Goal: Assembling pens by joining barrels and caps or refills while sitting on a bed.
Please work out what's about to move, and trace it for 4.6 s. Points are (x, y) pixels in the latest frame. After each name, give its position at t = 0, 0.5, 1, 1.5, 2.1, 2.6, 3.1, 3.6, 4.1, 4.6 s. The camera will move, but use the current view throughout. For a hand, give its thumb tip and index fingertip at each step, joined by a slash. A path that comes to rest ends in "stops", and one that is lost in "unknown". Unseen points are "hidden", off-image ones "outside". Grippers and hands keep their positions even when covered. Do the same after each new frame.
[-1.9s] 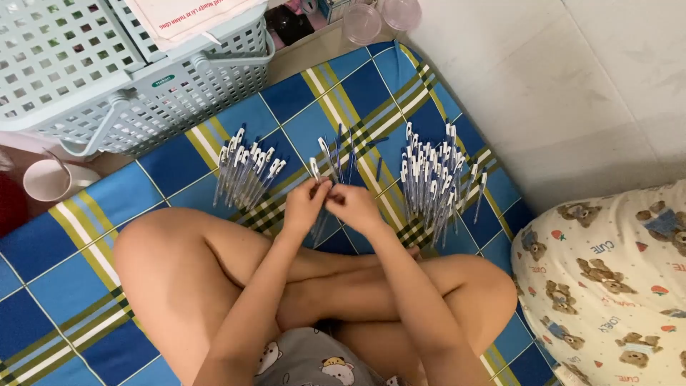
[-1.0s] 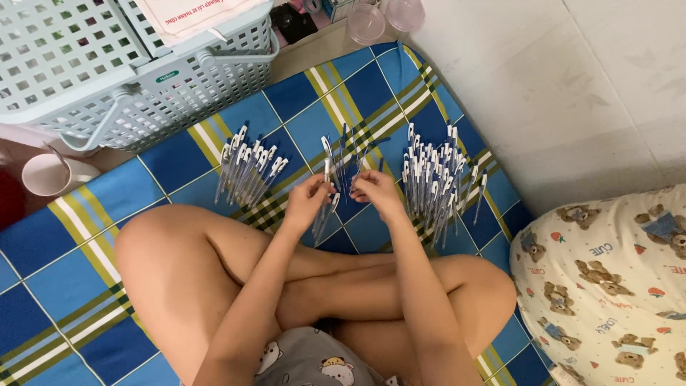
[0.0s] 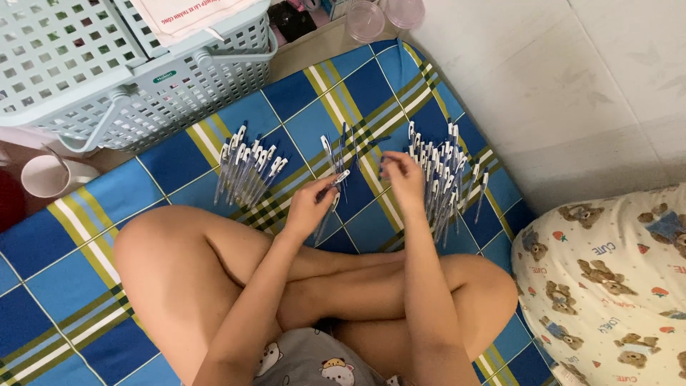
clear pen barrel with white clip: (328, 187) (328, 182) (332, 190) (331, 191) (328, 190) (329, 191) (330, 189) (224, 164) hidden hidden
blue ink refill: hidden hidden hidden hidden hidden hidden hidden (343, 177) (346, 178) (370, 164)
blue pen plunger cap: (381, 166) (382, 166) (362, 170) (363, 169) (354, 181) (355, 182) (356, 185) hidden hidden hidden
left hand: (335, 190)/(339, 175) (337, 188)/(332, 171) (336, 195)/(341, 181) (336, 196)/(340, 182) (334, 195)/(340, 182) (333, 194)/(340, 181) (332, 191)/(340, 183) (245, 158)/(210, 149) (332, 194)/(332, 186) (372, 242)/(372, 247)
right hand: (389, 164)/(384, 156) (378, 172)/(386, 163) (369, 164)/(366, 156) (370, 161)/(367, 158) (362, 168)/(367, 185) (356, 178)/(355, 181) (354, 172)/(357, 203) (355, 199)/(360, 203) (344, 199)/(348, 198) (371, 181)/(370, 181)

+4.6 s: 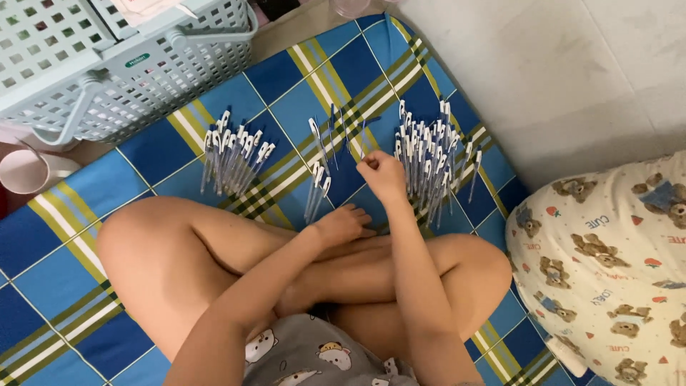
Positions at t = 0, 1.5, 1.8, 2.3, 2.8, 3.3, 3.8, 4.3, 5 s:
blue ink refill: (361, 150) (344, 160) (342, 159) (350, 160) (360, 152) (349, 161) hidden hidden hidden
blue pen plunger cap: (355, 132) (355, 132) (355, 132) (355, 132) (355, 132) (355, 132) (355, 132) (355, 132) (349, 158)
left hand: (366, 230)/(366, 235) (326, 178)/(326, 172) (332, 178)/(330, 173) (303, 165)/(299, 159) (321, 184)/(318, 176) (324, 184)/(325, 177) (318, 179)/(318, 170) stops
right hand: (363, 167)/(362, 167) (338, 162)/(336, 167) (332, 171)/(331, 166) (344, 161)/(343, 158) (351, 156)/(374, 130) (346, 157)/(366, 130) (345, 163)/(340, 154) (349, 163)/(346, 153) (351, 153)/(349, 151)

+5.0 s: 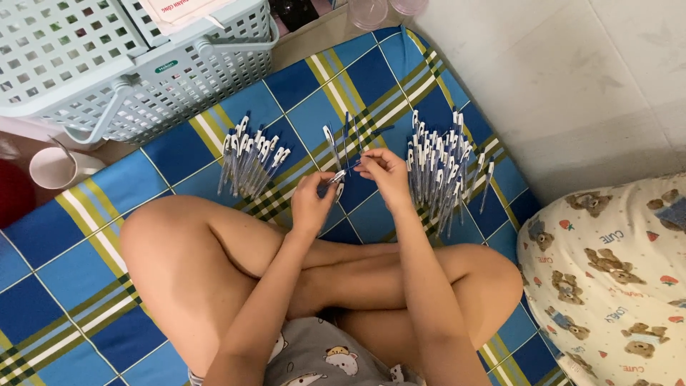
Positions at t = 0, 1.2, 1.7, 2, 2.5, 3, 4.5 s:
clear pen barrel with white clip: (326, 186) (243, 164) hidden hidden hidden hidden hidden
blue ink refill: (346, 153) (346, 153) (346, 153) (350, 153) (356, 153) (362, 152) (363, 154)
left hand: (335, 185)/(333, 177) (251, 156)/(249, 149) (337, 185)/(335, 179) (346, 176)/(341, 172) (349, 168)/(338, 166) (339, 174)/(336, 177) (324, 163)/(318, 150)
right hand: (364, 158)/(362, 156) (351, 168)/(351, 170) (353, 174)/(355, 171) (354, 174)/(354, 169) (355, 174)/(355, 170) (366, 162)/(365, 159) (365, 169)/(385, 145)

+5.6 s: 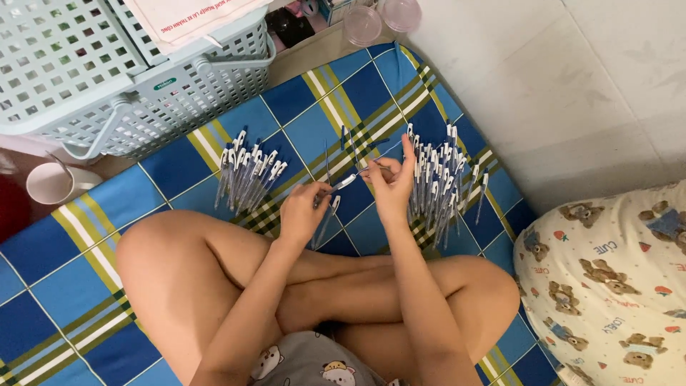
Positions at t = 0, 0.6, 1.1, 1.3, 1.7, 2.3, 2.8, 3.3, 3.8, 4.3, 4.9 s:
clear pen barrel with white clip: (332, 190) (333, 183) (330, 182) (329, 185) (325, 182) (328, 187) (329, 187) (327, 186) (243, 179) hidden hidden
blue ink refill: (377, 161) (358, 162) hidden hidden hidden hidden hidden hidden hidden hidden hidden
blue ink refill: (327, 160) (327, 160) (327, 160) (327, 160) (327, 160) (327, 160) (327, 160) (327, 160) (327, 160) (323, 168) (315, 184)
blue pen plunger cap: (381, 140) (381, 140) (379, 142) (378, 143) (357, 172) (367, 173) (360, 173) (351, 175) hidden hidden hidden
left hand: (328, 196)/(329, 190) (327, 193)/(328, 187) (327, 192)/(326, 187) (326, 195)/(324, 189) (318, 192)/(318, 188) (321, 194)/(321, 189) (322, 193)/(322, 189) (320, 195)/(320, 189) (255, 176)/(246, 163) (312, 188)/(309, 183) (301, 171)/(302, 168)
right hand: (373, 163)/(405, 138) (356, 167)/(366, 150) (376, 163)/(372, 136) (377, 160)/(374, 145) (355, 176)/(353, 174) (364, 176)/(360, 173) (360, 172)/(356, 167) (352, 164)/(352, 192) (327, 188)/(329, 181) (332, 186)/(336, 187) (324, 193)/(321, 188)

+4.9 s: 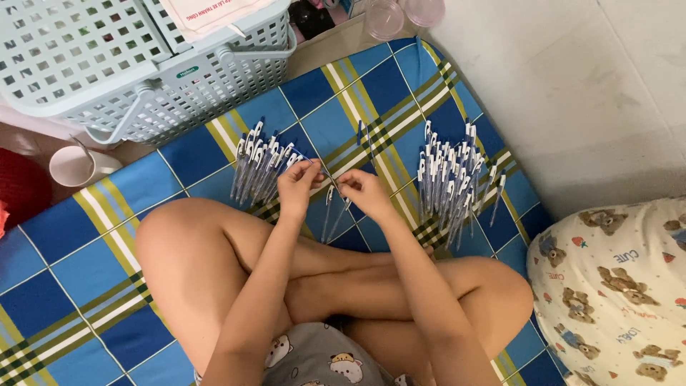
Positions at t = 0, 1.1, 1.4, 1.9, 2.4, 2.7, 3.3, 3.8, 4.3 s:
clear pen barrel with white clip: (327, 210) (327, 210) (326, 206) (334, 192) (333, 191) (329, 184) (334, 186) (340, 192) (339, 192)
blue ink refill: (331, 178) (332, 174) (363, 154) (364, 154) (354, 168) hidden hidden hidden hidden
blue pen plunger cap: (360, 129) (360, 129) (360, 129) (360, 129) (360, 129) (360, 129) (376, 142) (374, 186) (381, 182)
left hand: (318, 165)/(319, 161) (339, 179)/(335, 173) (335, 202)/(324, 191) (343, 189)/(341, 183) (341, 189)/(342, 182) (336, 184)/(333, 178) (339, 184)/(339, 180) (348, 193)/(348, 184) (349, 196)/(351, 185)
right hand: (340, 187)/(338, 182) (335, 187)/(335, 183) (354, 173)/(358, 163) (361, 167)/(367, 152) (353, 171)/(363, 144) (347, 159)/(345, 146) (372, 150)/(366, 128) (376, 183)/(379, 179) (385, 179)/(378, 169)

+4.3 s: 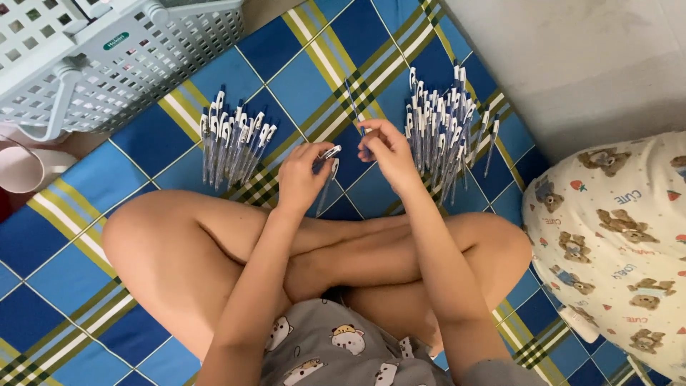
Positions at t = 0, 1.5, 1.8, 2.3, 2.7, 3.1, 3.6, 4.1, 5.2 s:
clear pen barrel with white clip: (319, 159) (318, 155) (317, 157) (318, 158) (317, 157) (216, 144) (212, 155) stops
clear pen barrel with white clip: (328, 183) (328, 183) (328, 183) (328, 183) (328, 183) (328, 183) (328, 183) (325, 174) (327, 162)
blue pen plunger cap: (364, 143) (357, 141) (350, 145) (345, 149) (341, 149) hidden hidden hidden hidden
left hand: (331, 161)/(332, 148) (330, 155)/(332, 146) (332, 156)/(334, 146) (331, 157)/(336, 148) (325, 156)/(328, 147) (223, 138)/(221, 128) (304, 147)/(304, 135) (332, 172)/(324, 165) (334, 161)/(329, 155)
right hand: (368, 138)/(360, 127) (354, 142)/(350, 139) (347, 149)/(344, 143) (349, 144)/(348, 147) (340, 139)/(336, 173) (288, 219)/(300, 218) (353, 215)/(359, 212) (380, 215)/(388, 205) (354, 127)/(350, 115)

